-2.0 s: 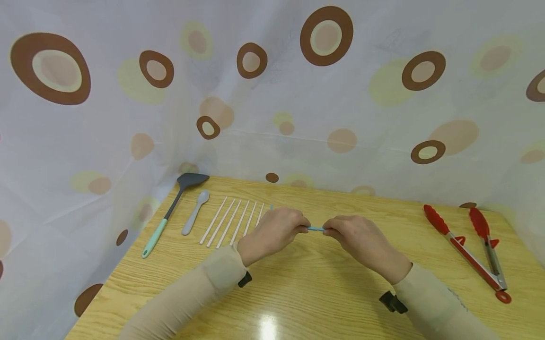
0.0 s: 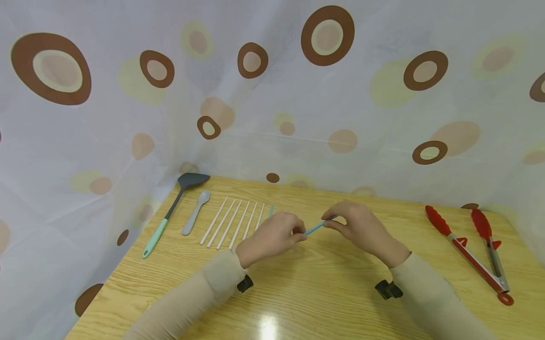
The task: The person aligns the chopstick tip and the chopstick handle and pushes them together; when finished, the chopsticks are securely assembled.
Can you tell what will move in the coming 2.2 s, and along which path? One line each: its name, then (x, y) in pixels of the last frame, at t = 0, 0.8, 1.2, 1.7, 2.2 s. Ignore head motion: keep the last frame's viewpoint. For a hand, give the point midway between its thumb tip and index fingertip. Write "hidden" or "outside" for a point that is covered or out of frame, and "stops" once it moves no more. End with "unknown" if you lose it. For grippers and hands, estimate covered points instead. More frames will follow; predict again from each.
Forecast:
blue chopstick: (313, 229) (302, 226) (292, 229) (283, 232) (278, 233)
left hand: (311, 237) (307, 231) (298, 233) (288, 239) (285, 237)
right hand: (327, 222) (311, 207) (299, 214) (290, 220) (286, 222)

